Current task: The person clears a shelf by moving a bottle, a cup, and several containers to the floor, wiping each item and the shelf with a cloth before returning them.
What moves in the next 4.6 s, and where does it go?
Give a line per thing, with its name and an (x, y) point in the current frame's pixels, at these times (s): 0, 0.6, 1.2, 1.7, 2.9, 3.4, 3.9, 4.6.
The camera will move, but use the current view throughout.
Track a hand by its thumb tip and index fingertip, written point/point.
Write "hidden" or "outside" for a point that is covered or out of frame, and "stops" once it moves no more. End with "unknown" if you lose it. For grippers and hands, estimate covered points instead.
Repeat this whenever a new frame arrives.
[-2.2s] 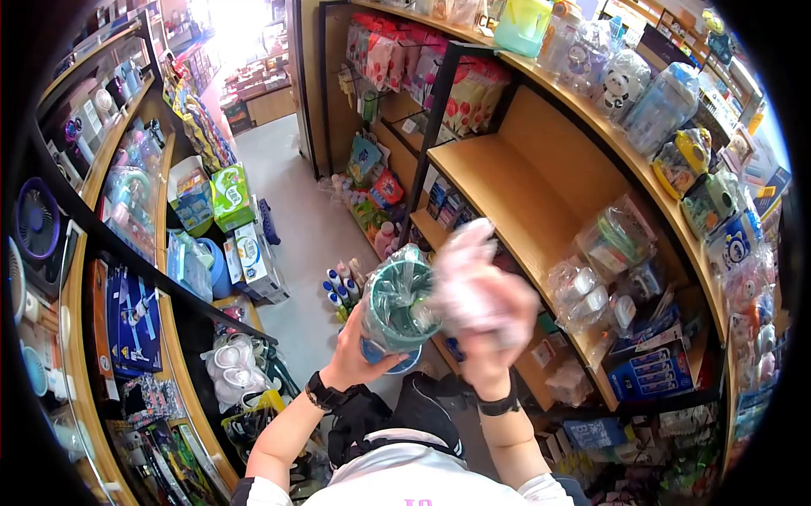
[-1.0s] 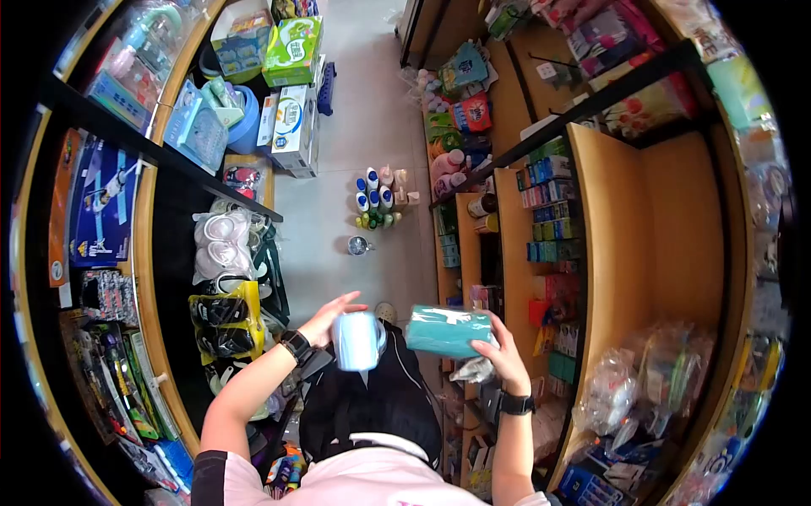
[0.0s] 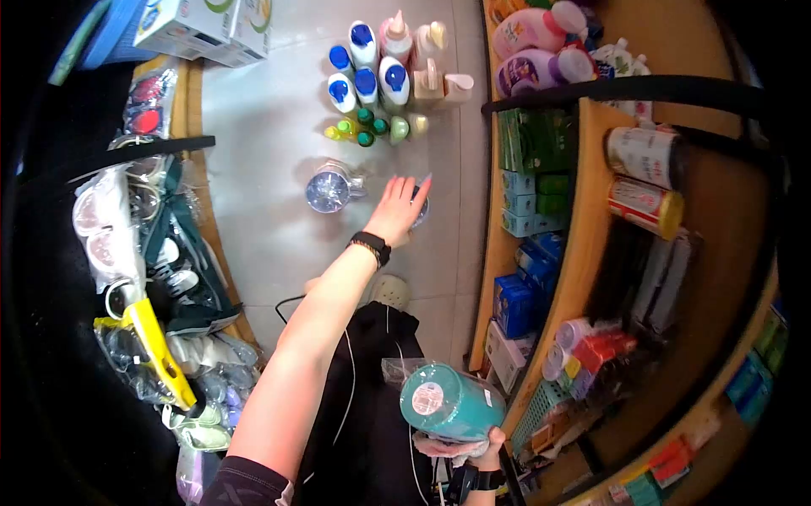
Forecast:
teal tumbler in plastic wrap: (451, 404) (452, 357) (395, 179) (375, 179) (396, 192) stops
light blue cup: (417, 209) (396, 168) (368, 172) hidden hidden hidden hidden hidden
pale pink cleaning cloth: (450, 447) (448, 395) (404, 195) (381, 196) outside hidden hidden hidden
left hand: (403, 231)/(427, 178) (391, 189)/(412, 157) (337, 283)/(345, 271) (318, 293)/(323, 281) unknown
right hand: (490, 425)/(466, 404) (479, 371)/(469, 350) (386, 195)/(420, 161) (366, 204)/(389, 162) outside unknown

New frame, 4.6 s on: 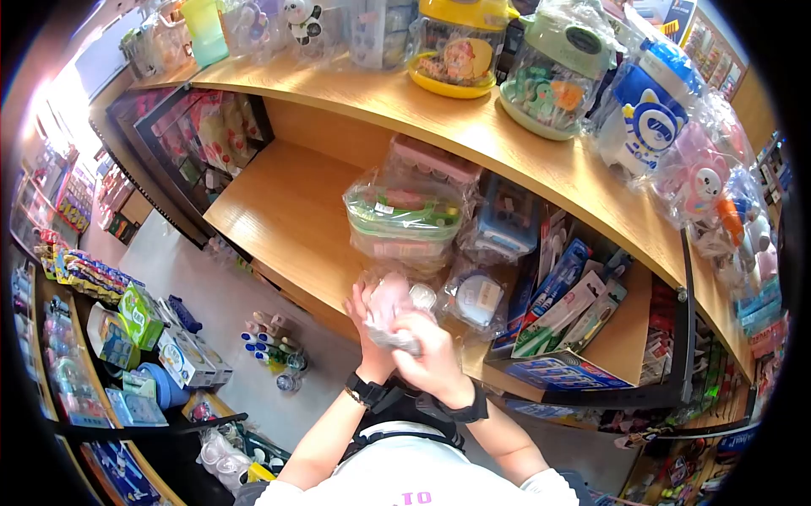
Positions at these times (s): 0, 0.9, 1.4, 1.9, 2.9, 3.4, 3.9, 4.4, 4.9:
pale pink cleaning cloth: (392, 314) (436, 402) (346, 462) (323, 434) (351, 400) (354, 450) (393, 419) (412, 383) (427, 366)
wrapped clear container with white lids: (405, 296) (345, 324) (312, 436) (310, 423) (308, 402) stops
oval container with green lid: (402, 213) (402, 213) (402, 213) (402, 213) (402, 213) (402, 213) (402, 213) (400, 217) (382, 263)
left hand: (411, 320)/(357, 284) (357, 346)/(285, 313) (315, 460)/(274, 439) (309, 433)/(288, 419) (311, 418)/(308, 419) (316, 460)/(310, 453) (331, 360)/(311, 321) (389, 257)/(364, 186) (379, 301)/(326, 247)
right hand: (399, 346)/(393, 330) (453, 403)/(445, 394) (315, 449)/(317, 418) (305, 426)/(309, 416) (342, 392)/(348, 381) (331, 430)/(337, 427) (390, 425)/(382, 383) (412, 394)/(406, 354) (436, 379)/(454, 352)

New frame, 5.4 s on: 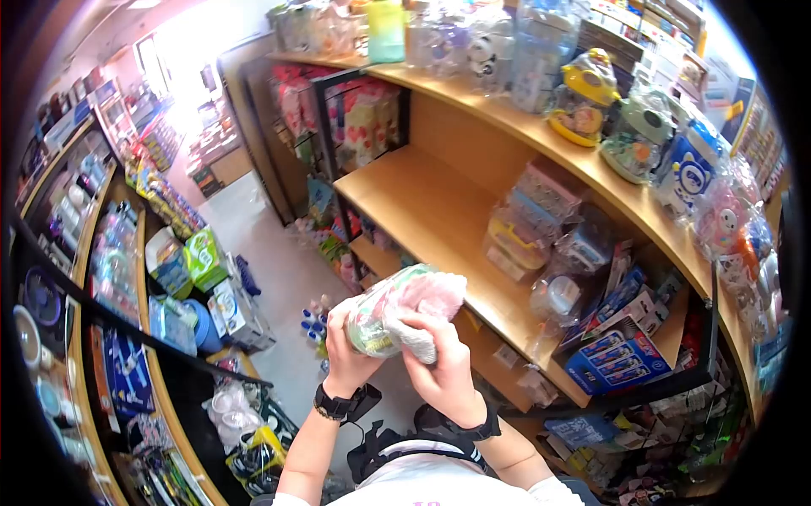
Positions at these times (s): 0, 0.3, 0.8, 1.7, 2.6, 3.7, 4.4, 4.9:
pale pink cleaning cloth: (423, 312) (406, 363) (332, 371) hidden (378, 375) (398, 421) (482, 387) (505, 385)
oval container with green lid: (383, 314) (347, 355) (310, 394) (317, 394) (361, 385) (355, 379) stops
left hand: (397, 338)/(353, 306) (349, 381)/(306, 354) (330, 407)/(281, 385) (329, 417)/(300, 384) (386, 427)/(386, 425) (358, 374)/(358, 372) (493, 226)/(472, 209) (496, 272)/(486, 230)
right hand: (408, 350)/(408, 317) (395, 381)/(415, 364) (342, 402)/(325, 388) (344, 414)/(308, 361) (370, 387)/(361, 376) (385, 408)/(381, 392) (479, 377)/(470, 360) (500, 375)/(495, 359)

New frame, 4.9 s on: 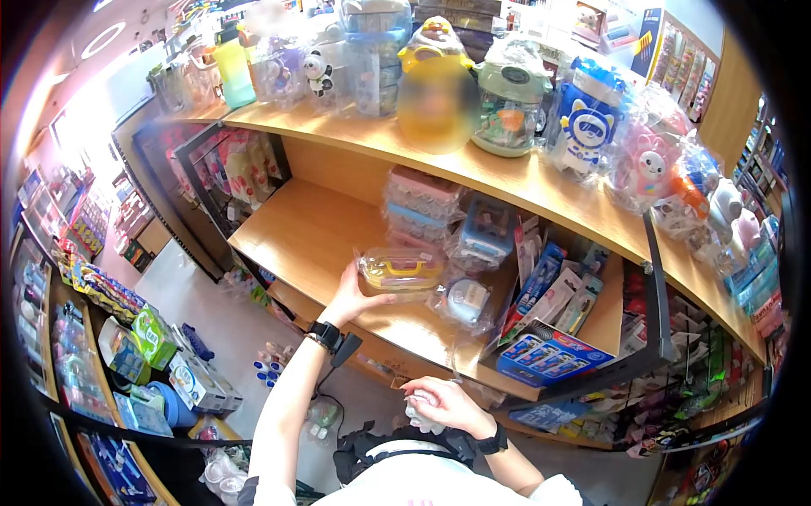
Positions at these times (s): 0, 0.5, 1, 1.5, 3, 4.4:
pale pink cleaning cloth: (424, 411) (405, 379) (234, 425) hidden hidden (435, 415)
oval container with yellow handle: (400, 271) (348, 310) (281, 375) (297, 446) (335, 420) (335, 420)
left hand: (389, 295)/(368, 253) (342, 343)/(304, 309) (267, 427)/(233, 410) (289, 467)/(262, 441) (370, 469)/(367, 465) (449, 218)/(384, 173)
right hand: (414, 403)/(407, 388) (403, 393)/(416, 357) (257, 455)/(224, 434) (299, 467)/(278, 423) (344, 425)/(341, 420) (423, 408)/(432, 407)

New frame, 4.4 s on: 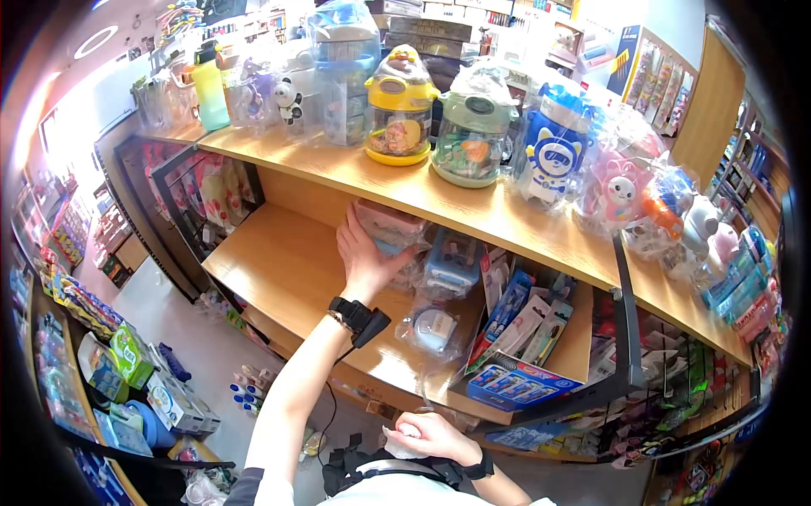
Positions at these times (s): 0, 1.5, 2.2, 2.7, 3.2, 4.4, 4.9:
pale pink cleaning cloth: (404, 441) (379, 404) (240, 481) (317, 492) (343, 447) (308, 458) (290, 397)
rectangular container with pink lid: (390, 224) (294, 330) (191, 438) (282, 456) (325, 431) (311, 416) (311, 416)
left hand: (414, 249)/(349, 205) (318, 377)/(239, 327) (228, 473)/(146, 445) (305, 485)/(263, 451) (341, 489)/(342, 492) (296, 465)/(293, 461) (309, 436)/(311, 415)
right hand: (392, 435)/(402, 433) (396, 416)/(413, 391) (227, 480)/(229, 462) (285, 482)/(296, 445) (325, 442)/(334, 420) (308, 450)/(312, 451) (312, 406)/(308, 391)

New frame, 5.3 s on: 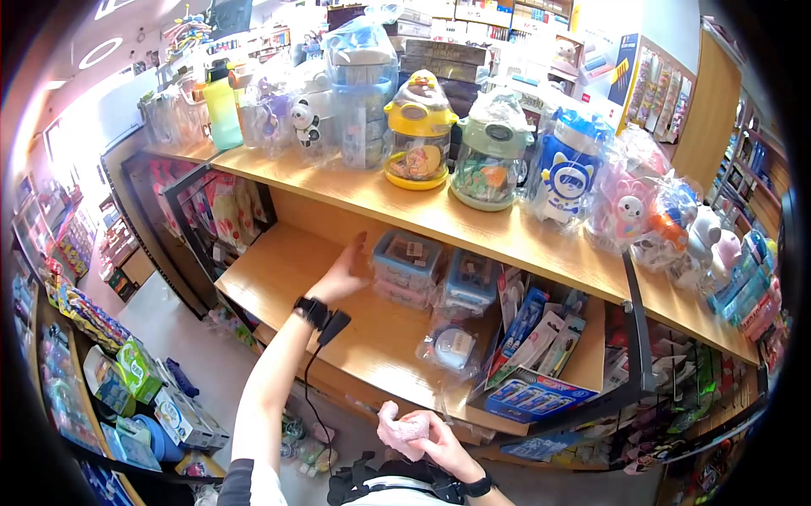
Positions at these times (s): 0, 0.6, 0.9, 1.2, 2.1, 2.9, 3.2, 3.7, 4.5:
pale pink cleaning cloth: (402, 430) (414, 426) (405, 434) (398, 436) (222, 399) (325, 463) (330, 438) (321, 432) (334, 472)
rectangular container with blue lid: (407, 257) (403, 261) (400, 263) (341, 299) (208, 424) (311, 464) (321, 435) stops
left hand: (372, 283)/(364, 237) (386, 285)/(389, 231) (387, 286)/(377, 228) (336, 332)/(290, 268) (229, 449)/(147, 409) (315, 491)/(290, 472) (346, 495)/(348, 494) (343, 492)/(344, 486) (285, 441)/(285, 434)
right hand: (410, 441)/(406, 418) (421, 441)/(416, 419) (413, 444)/(412, 418) (398, 434)/(412, 406) (231, 420)/(208, 399) (329, 474)/(317, 447) (329, 448)/(329, 424) (318, 441)/(319, 419) (323, 466)/(319, 459)

